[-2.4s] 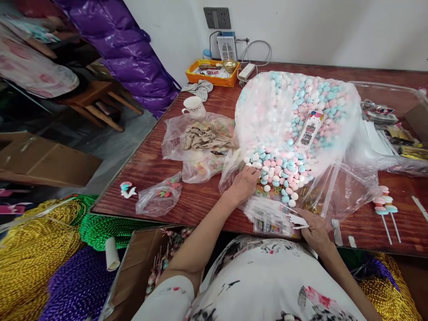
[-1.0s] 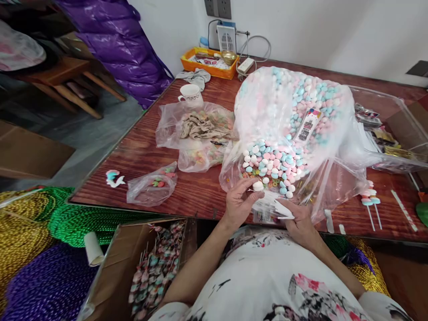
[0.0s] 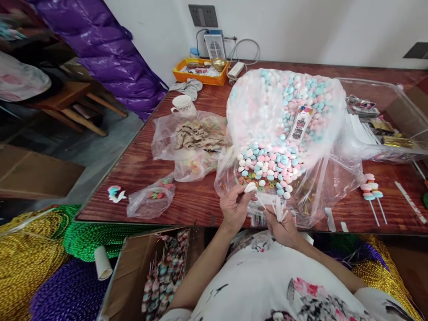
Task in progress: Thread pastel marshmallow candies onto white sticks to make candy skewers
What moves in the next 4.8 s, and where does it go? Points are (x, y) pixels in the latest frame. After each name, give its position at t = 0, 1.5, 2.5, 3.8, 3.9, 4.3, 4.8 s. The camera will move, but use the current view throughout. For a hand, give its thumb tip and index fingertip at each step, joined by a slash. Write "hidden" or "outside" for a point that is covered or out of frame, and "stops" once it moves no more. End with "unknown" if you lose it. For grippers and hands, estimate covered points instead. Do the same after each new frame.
bundle of white sticks: (280, 210) (303, 202) (305, 200) (296, 207) (295, 206) (285, 210) (292, 210)
white skewer stick: (263, 203) (288, 198) (290, 198) (280, 198) (280, 198) (274, 200) (275, 201)
white marshmallow: (250, 187) (286, 195) (289, 196) (283, 201) (282, 201) (276, 201) (278, 203)
left hand: (255, 193)/(254, 189) (250, 191)/(253, 187) (260, 189)/(258, 191) (263, 196)/(268, 198) (264, 192)/(266, 191) (262, 193)/(261, 193) (258, 194)/(259, 192)
right hand: (265, 212)/(257, 216) (287, 201)/(287, 213) (289, 203)/(289, 216) (286, 211)/(287, 219) (285, 211)/(286, 219) (285, 213)/(281, 219) (280, 215)/(281, 224)

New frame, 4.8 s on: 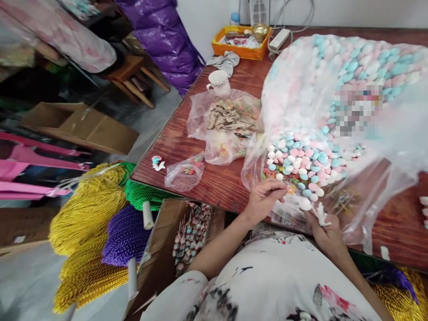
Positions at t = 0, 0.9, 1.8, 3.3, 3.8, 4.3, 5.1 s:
bundle of white sticks: (321, 216) (310, 215) (311, 222) (340, 215) (320, 221) (318, 221) (334, 236)
white skewer stick: (302, 201) (297, 200) (299, 204) (319, 201) (310, 203) (307, 203) (316, 207)
white marshmallow: (305, 204) (301, 203) (304, 207) (322, 203) (314, 205) (312, 206) (322, 211)
orange candy ring: (290, 187) (290, 191) (298, 204) (318, 200) (308, 201) (305, 202) (318, 207)
yellow candy ring: hidden hidden hidden (302, 184) (304, 190) (299, 189) (321, 205)
left hand: (288, 192)/(289, 191) (288, 194)/(287, 190) (289, 190)/(291, 192) (302, 186)/(305, 187) (305, 192)/(306, 190) (301, 194)/(299, 189) (323, 209)/(322, 208)
right hand: (306, 218)/(305, 227) (308, 218)/(301, 222) (312, 221)/(300, 217) (323, 212)/(319, 221) (317, 219)/(306, 206) (318, 220)/(307, 206) (319, 221)/(315, 210)

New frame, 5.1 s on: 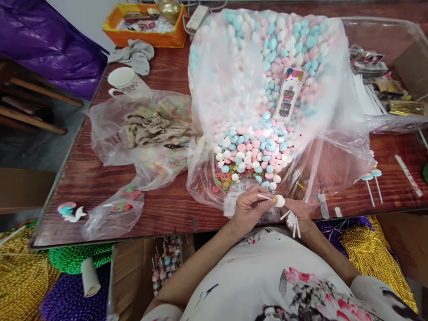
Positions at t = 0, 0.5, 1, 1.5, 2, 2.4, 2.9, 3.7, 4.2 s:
bundle of white sticks: (293, 222) (306, 200) (304, 198) (296, 214) (277, 215) (274, 210) (271, 208) (274, 204) (283, 203)
white skewer stick: (274, 200) (289, 189) (287, 188) (280, 195) (266, 199) (261, 198) (257, 198) (257, 197) (265, 196)
white marshmallow: (280, 202) (291, 190) (289, 189) (284, 197) (270, 200) (265, 199) (260, 199) (259, 199) (268, 198)
orange candy ring: (276, 200) (287, 188) (286, 187) (280, 195) (264, 200) (259, 198) (255, 198) (253, 198) hidden
yellow candy ring: (274, 200) (285, 187) (284, 186) (277, 194) (262, 199) (257, 197) (253, 198) (251, 197) hidden
blue marshmallow: hidden hidden (262, 179) (257, 188) (245, 191) (243, 193) (235, 188) (242, 191) (260, 194)
left hand: (275, 204)/(276, 201) (266, 188)/(268, 186) (260, 183)/(264, 175) (261, 194)/(258, 182) (250, 199)/(244, 190) (244, 197)/(243, 194) (237, 194)/(232, 187) (244, 200)/(245, 192) (259, 210)/(267, 199)
right hand: (280, 212)/(273, 203) (289, 196)/(291, 208) (288, 197)/(290, 207) (282, 210)/(278, 201) (279, 213)/(265, 208) (276, 213)/(266, 217) (265, 209)/(265, 219) (260, 207)/(268, 219) (266, 206)/(266, 213)

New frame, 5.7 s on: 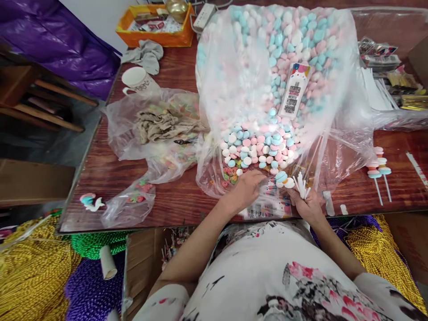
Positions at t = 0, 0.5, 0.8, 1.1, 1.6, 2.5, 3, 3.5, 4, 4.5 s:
bundle of white sticks: (302, 186) (304, 192) (281, 202) (280, 202) (278, 204) (277, 212) (282, 204) (281, 213) (342, 184) (340, 190)
white skewer stick: (288, 182) (288, 186) (267, 195) (266, 195) (266, 196) (263, 199) (267, 196) (269, 205) (317, 180) (313, 183)
white marshmallow: (290, 183) (290, 187) (273, 197) (272, 197) (271, 197) (268, 201) (272, 198) (274, 206) (317, 180) (314, 184)
orange candy ring: (286, 181) (287, 185) (269, 195) (268, 195) (267, 195) (262, 199) (268, 197) hidden hidden hidden
yellow candy ring: (285, 180) (285, 184) hidden hidden hidden (261, 198) (266, 196) hidden hidden hidden
blue marshmallow: (281, 178) (281, 181) (263, 194) (262, 194) (262, 194) (257, 195) (262, 193) (265, 205) (316, 173) (312, 177)
green candy ring: hidden hidden (249, 185) (247, 186) (245, 187) (248, 191) (256, 190) (261, 202) (315, 167) (311, 172)
left hand: (256, 185)/(268, 182) (256, 185)/(264, 184) (250, 190)/(249, 184) (248, 192)/(247, 187) (243, 196)/(247, 191) (243, 192)/(238, 183) (248, 200)/(247, 185) (261, 206)/(263, 200) (259, 186)/(262, 176) (279, 186)/(281, 185)
right hand: (289, 191)/(287, 197) (289, 195)/(290, 204) (281, 208)/(271, 211) (282, 208)/(274, 214) (281, 209)/(273, 214) (275, 210)/(269, 216) (276, 206)/(274, 216) (274, 212)/(271, 217) (309, 184)/(305, 185) (310, 189)/(302, 186)

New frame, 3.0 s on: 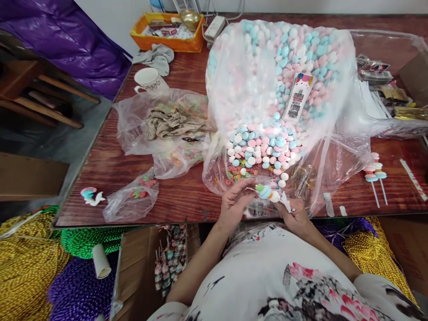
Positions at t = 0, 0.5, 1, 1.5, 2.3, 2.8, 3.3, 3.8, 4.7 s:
bundle of white sticks: (285, 202) (284, 211) (343, 184) (340, 190) (331, 192) (321, 207) (287, 208) (289, 198) (277, 193)
white skewer stick: (270, 194) (272, 203) (319, 181) (315, 183) (310, 185) (303, 191) (277, 195) (274, 192) (263, 189)
white marshmallow: (275, 196) (277, 204) (318, 181) (315, 184) (311, 186) (305, 192) (280, 196) (277, 193) (266, 190)
blue marshmallow: (265, 192) (269, 202) (318, 174) (314, 177) (308, 179) (298, 186) (271, 192) (268, 189) (258, 185)
green candy ring: (259, 188) (265, 199) (318, 168) (314, 172) (306, 174) (295, 183) (266, 188) (263, 185) (255, 183)
left hand: (253, 196)/(252, 182) (266, 202)/(267, 196) (265, 183)/(267, 174) (282, 185)/(284, 185) (252, 170)/(257, 171) (255, 179)/(262, 169) (260, 185)/(253, 174) (257, 184)/(258, 183) (250, 183)/(253, 172)
right hand: (279, 205)/(277, 214) (277, 210)/(274, 215) (312, 184)/(307, 185) (312, 189)/(304, 186) (306, 191)/(302, 197) (302, 197)/(301, 206) (287, 207)/(273, 203) (281, 202)/(281, 212) (267, 199)/(271, 209)

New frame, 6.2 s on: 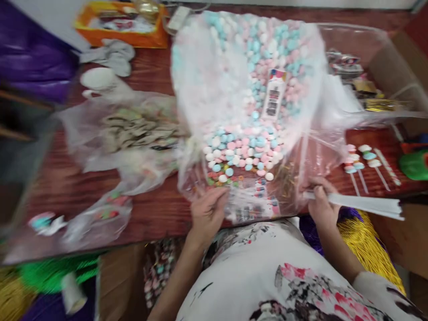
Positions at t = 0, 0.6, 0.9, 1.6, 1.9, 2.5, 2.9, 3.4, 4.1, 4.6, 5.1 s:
bundle of white sticks: (361, 204) (271, 197) (282, 191) (273, 203) (268, 206) (255, 207) (256, 208) (253, 202) (259, 197) (297, 192) (282, 192)
green candy ring: (335, 159) (361, 155) stops
white skewer stick: hidden (262, 191) (264, 184) (257, 193) (253, 196) (235, 199) (237, 199) (237, 198) (245, 200) (276, 179) (265, 186)
blue and white marshmallow: hidden hidden hidden (228, 179) (224, 181) (212, 189) (213, 190) (217, 187) (237, 194) (276, 186) (267, 189)
left hand: (225, 198)/(229, 193) (222, 185)/(227, 180) (223, 177)/(224, 178) (229, 182)/(229, 176) (228, 186)/(230, 182) (213, 194)/(207, 184) (217, 196)/(208, 187) (219, 194)/(218, 194) (238, 210)/(247, 203) (211, 188)/(215, 182) (240, 177)/(241, 177)
right hand: (316, 185)/(308, 181) (266, 199)/(259, 194) (269, 195)/(264, 196) (267, 203)/(259, 197) (265, 206)/(256, 198) (252, 209)/(246, 217) (255, 212)/(244, 212) (249, 211)/(240, 213) (247, 206)/(244, 213) (274, 193)/(271, 202) (267, 197)/(270, 206)

